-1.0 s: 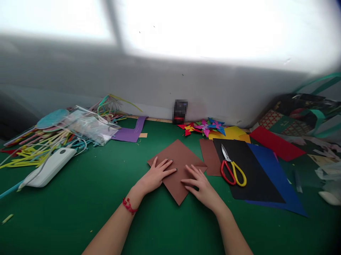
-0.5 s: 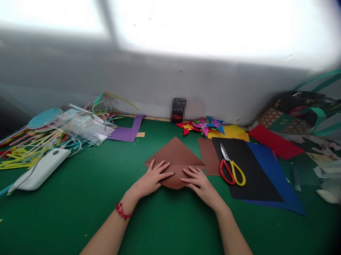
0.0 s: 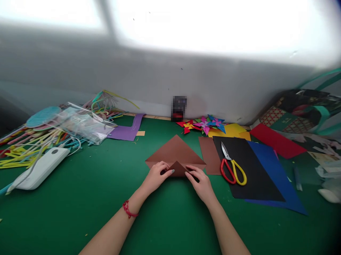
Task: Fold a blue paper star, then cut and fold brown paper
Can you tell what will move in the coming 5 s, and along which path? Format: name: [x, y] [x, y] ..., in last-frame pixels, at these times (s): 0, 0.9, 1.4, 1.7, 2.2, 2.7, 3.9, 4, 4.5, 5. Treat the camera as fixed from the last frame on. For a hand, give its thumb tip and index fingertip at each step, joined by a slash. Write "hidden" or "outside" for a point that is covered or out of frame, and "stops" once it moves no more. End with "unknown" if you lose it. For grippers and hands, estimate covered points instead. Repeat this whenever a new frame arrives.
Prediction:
left hand: [172, 171]/[170, 174] [174, 173]/[176, 164] stops
right hand: [188, 174]/[185, 176] [185, 172]/[188, 178] [186, 172]/[188, 177] [186, 172]/[188, 178] [186, 172]/[188, 178] [186, 172]/[188, 178] [186, 172]/[189, 178] [186, 172]/[188, 178] [184, 174]/[181, 163] [182, 174]/[182, 163]

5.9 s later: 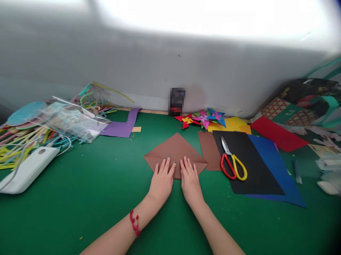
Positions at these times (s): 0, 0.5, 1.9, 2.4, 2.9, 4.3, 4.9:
right hand: [184, 172]/[180, 160] [183, 173]/[179, 160] [182, 172]/[180, 162] [183, 173]/[179, 162] [182, 171]/[182, 166] [182, 170]/[182, 168] [169, 165]/[170, 153]

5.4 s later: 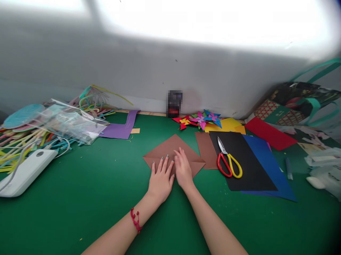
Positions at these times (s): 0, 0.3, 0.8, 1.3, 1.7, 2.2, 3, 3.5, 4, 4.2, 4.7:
left hand: [174, 174]/[174, 161] [174, 174]/[174, 161] [173, 175]/[173, 162] [174, 174]/[174, 161] [174, 174]/[174, 161] [177, 176]/[174, 161] [174, 158]/[174, 151] [178, 159]/[177, 148] [163, 150]/[169, 146] [161, 150]/[170, 149] [163, 150]/[168, 147]
right hand: [179, 159]/[176, 151] [197, 156]/[190, 154] [172, 155]/[168, 148] [184, 150]/[176, 150] [195, 148]/[186, 147] [192, 148]/[184, 148] [188, 152]/[180, 152] [187, 152]/[179, 152] [189, 153]/[180, 152] [188, 153]/[179, 153] [165, 156]/[164, 149]

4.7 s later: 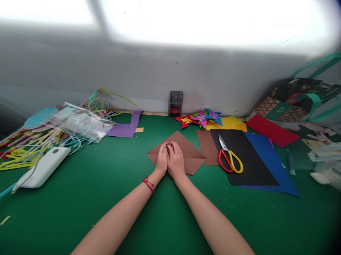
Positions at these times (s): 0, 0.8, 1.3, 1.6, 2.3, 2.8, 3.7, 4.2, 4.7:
brown square paper sheet: [176, 154] [176, 154] [176, 153] [175, 153] [191, 146] [182, 155] [182, 146] [176, 158] [176, 162]
left hand: [165, 147]/[170, 144] [160, 145]/[169, 142] [174, 151]/[178, 149] [178, 157]/[181, 153] [171, 150]/[166, 138] [168, 150]/[169, 140] [158, 144]/[160, 138] [170, 156]/[171, 147] [170, 157]/[173, 147]
right hand: [168, 152]/[167, 145] [198, 146]/[192, 146] [192, 145]/[186, 146] [196, 148]/[194, 146] [203, 150]/[205, 147] [209, 148]/[205, 143] [200, 151]/[198, 150] [195, 158]/[191, 162] [198, 169]/[185, 164]

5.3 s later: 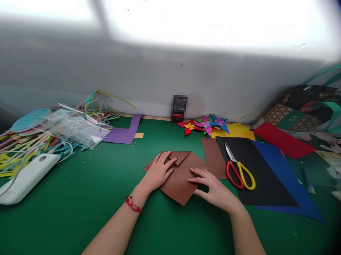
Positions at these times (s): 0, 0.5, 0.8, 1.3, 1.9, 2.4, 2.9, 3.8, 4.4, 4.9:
left hand: [172, 169]/[177, 159] [173, 169]/[175, 164] [171, 166]/[173, 165] [172, 168]/[176, 160] [173, 170]/[176, 160] [172, 170]/[178, 162] [175, 172]/[180, 166] [178, 179]/[181, 166] [178, 179]/[178, 170] [179, 179]/[181, 165]
right hand: [196, 191]/[190, 181] [194, 193]/[189, 188] [192, 183]/[190, 187] [193, 184]/[198, 190] [192, 176]/[198, 184] [191, 176]/[196, 184] stops

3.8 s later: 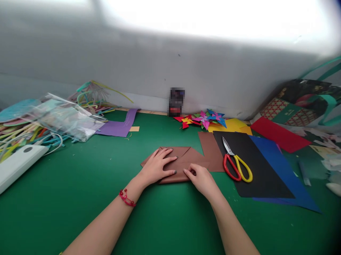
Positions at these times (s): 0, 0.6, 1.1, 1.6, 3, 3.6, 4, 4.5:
left hand: [175, 171]/[177, 158] [174, 171]/[174, 162] [175, 171]/[178, 157] [178, 166]/[178, 150] [175, 169]/[178, 159] [174, 169]/[175, 164] stops

